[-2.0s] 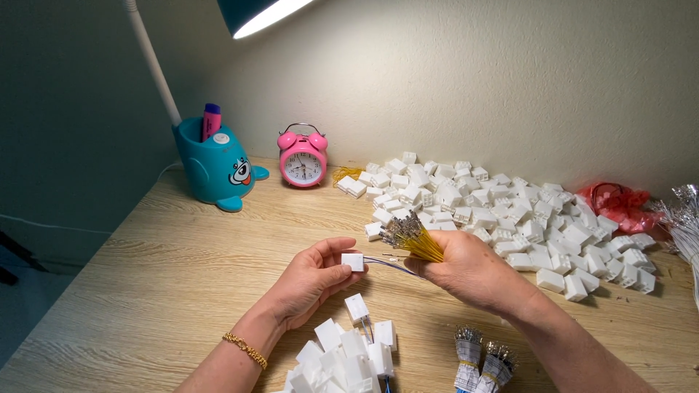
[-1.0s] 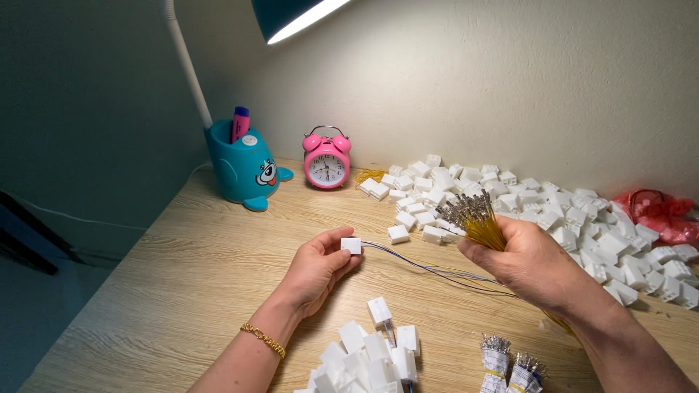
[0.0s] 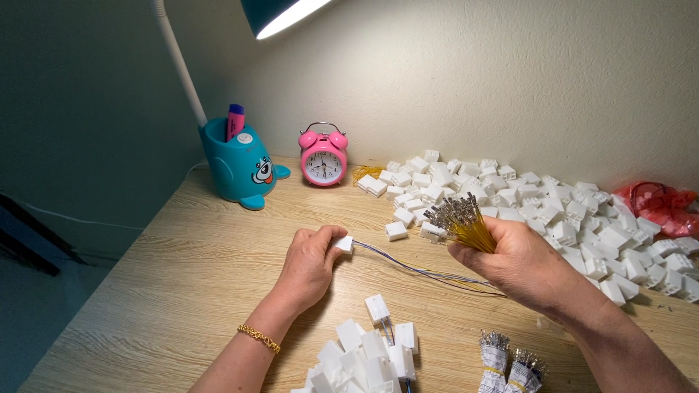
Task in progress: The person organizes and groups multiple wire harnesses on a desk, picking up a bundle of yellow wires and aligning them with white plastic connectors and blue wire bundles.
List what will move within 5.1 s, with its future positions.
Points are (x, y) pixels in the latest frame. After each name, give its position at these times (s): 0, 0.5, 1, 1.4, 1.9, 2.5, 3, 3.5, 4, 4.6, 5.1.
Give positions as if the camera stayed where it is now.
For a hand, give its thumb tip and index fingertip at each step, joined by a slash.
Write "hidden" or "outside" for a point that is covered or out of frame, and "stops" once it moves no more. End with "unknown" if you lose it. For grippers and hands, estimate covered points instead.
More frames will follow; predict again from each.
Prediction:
bundle of yellow wires: (475, 235) (474, 237) (475, 237) (472, 238) (470, 240) (468, 243) (466, 245) (469, 245) (468, 272) (466, 276) (445, 263)
white connector with blue wires: (405, 336) (405, 336) (405, 336) (405, 336) (405, 336) (405, 336) (405, 336) (405, 336) (405, 336) (398, 352) (385, 354)
left hand: (341, 248)/(345, 235) (340, 250)/(342, 235) (336, 254)/(337, 226) (336, 253)/(339, 236) (338, 254)/(342, 237) (340, 254)/(343, 238) (340, 253)/(343, 236) (355, 254)/(359, 228) (426, 324)/(421, 309) (414, 369)/(395, 352) (389, 361)/(391, 348)
right hand: (452, 248)/(456, 255) (451, 249)/(454, 255) (452, 250)/(463, 261) (450, 251)/(463, 263) (449, 254)/(462, 265) (446, 260)/(459, 269) (447, 262)/(453, 271) (449, 266)/(445, 271) (445, 290)/(444, 301) (441, 296)/(464, 305) (422, 287)/(441, 298)

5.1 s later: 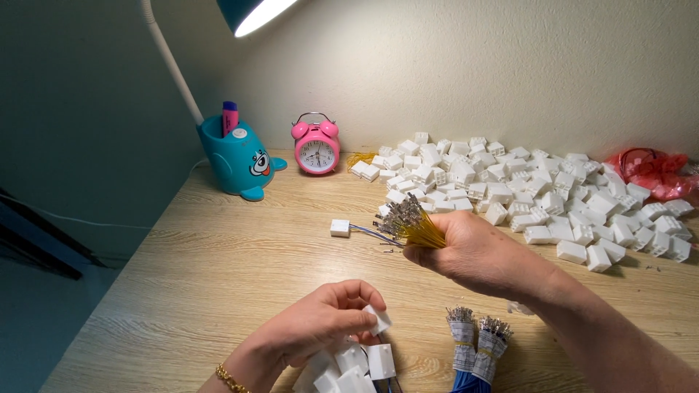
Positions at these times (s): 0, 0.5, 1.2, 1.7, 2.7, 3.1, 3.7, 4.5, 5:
bundle of yellow wires: (426, 231) (430, 257) (433, 288) (436, 288) (430, 300) (435, 290) (433, 290) (428, 294) (427, 297)
white connector with blue wires: (377, 319) (376, 291) (372, 297) (375, 294) (369, 303) (380, 298) stops
left hand: (379, 324)/(381, 313) (376, 292)/(386, 280) (368, 297)/(374, 287) (369, 298)/(381, 279) (373, 281)/(375, 298) (370, 297)/(385, 285) (368, 295)/(380, 279) (371, 306)/(379, 284) (372, 307)/(379, 284)
right hand: (406, 254)/(423, 263) (407, 275)/(425, 285) (418, 304)/(427, 308) (416, 305)/(426, 310) (416, 311)/(436, 317) (418, 302)/(434, 310) (418, 303)/(431, 311) (413, 306)/(425, 313) (414, 311)/(425, 316)

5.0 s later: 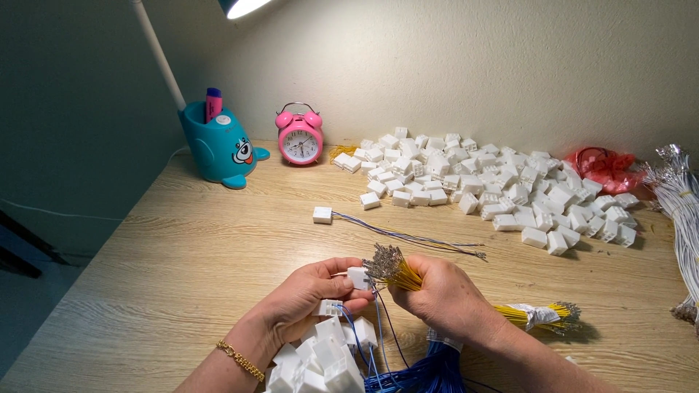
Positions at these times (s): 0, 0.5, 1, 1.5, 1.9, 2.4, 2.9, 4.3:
bundle of yellow wires: (405, 276) (411, 272) (400, 293) (406, 284) (415, 272) (406, 281) (404, 278) (396, 272)
left hand: (354, 287)/(361, 266) (353, 279)/(362, 264) (358, 283)/(365, 269) (353, 292)/(362, 277) (351, 294)/(358, 275) (355, 294)/(359, 275) (354, 296)/(358, 274) (353, 298)/(350, 278)
right hand: (393, 290)/(404, 294) (394, 285)/(404, 294) (380, 313)/(381, 321) (386, 300)/(396, 310) (396, 286)/(401, 294) (388, 294)/(399, 301) (393, 293)/(404, 298) (383, 290)/(396, 287)

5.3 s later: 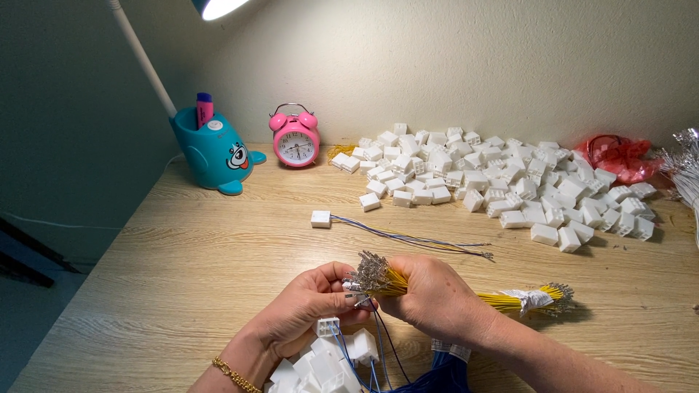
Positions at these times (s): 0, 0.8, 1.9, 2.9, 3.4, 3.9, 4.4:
bundle of yellow wires: (393, 283) (399, 278) (395, 282) (409, 271) (410, 275) (405, 277) (401, 282)
right hand: (379, 299)/(390, 297) (376, 291)/(384, 296) (380, 298)/(387, 298) (391, 284)/(402, 291) (399, 292)/(406, 295) (399, 294)/(407, 289) (395, 297)/(400, 292)

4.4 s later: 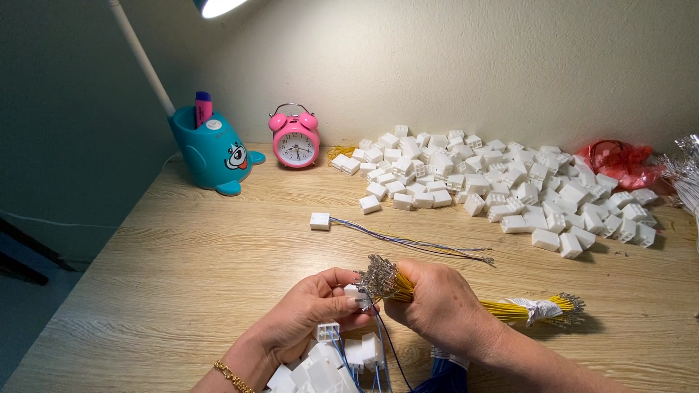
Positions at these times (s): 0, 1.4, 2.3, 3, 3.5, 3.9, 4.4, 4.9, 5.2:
right hand: (395, 302)/(400, 297) (382, 303)/(392, 301) (395, 301)/(403, 297) (383, 300)/(400, 299) (389, 302)/(397, 298) (387, 302)/(396, 298) (396, 304)/(405, 297) (381, 305)/(400, 300) (386, 304)/(400, 298)

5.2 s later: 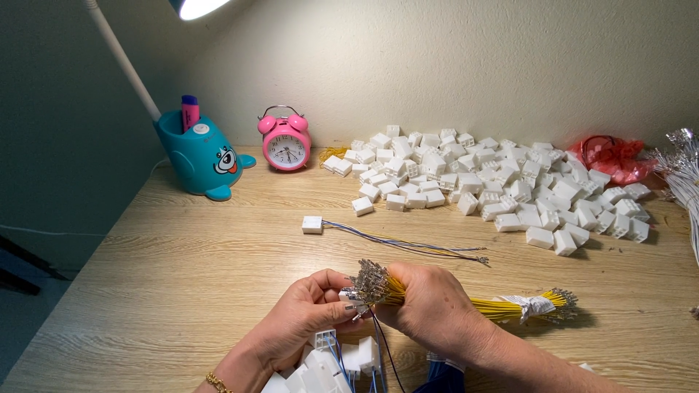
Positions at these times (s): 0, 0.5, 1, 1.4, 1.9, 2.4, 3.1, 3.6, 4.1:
right hand: (380, 308)/(394, 302) (375, 308)/(390, 304) (371, 307)/(389, 300) (378, 309)/(388, 302) (397, 303)/(401, 298) (387, 308)/(397, 300) (377, 309)/(393, 305) (374, 308)/(392, 303) (395, 308)/(397, 302)

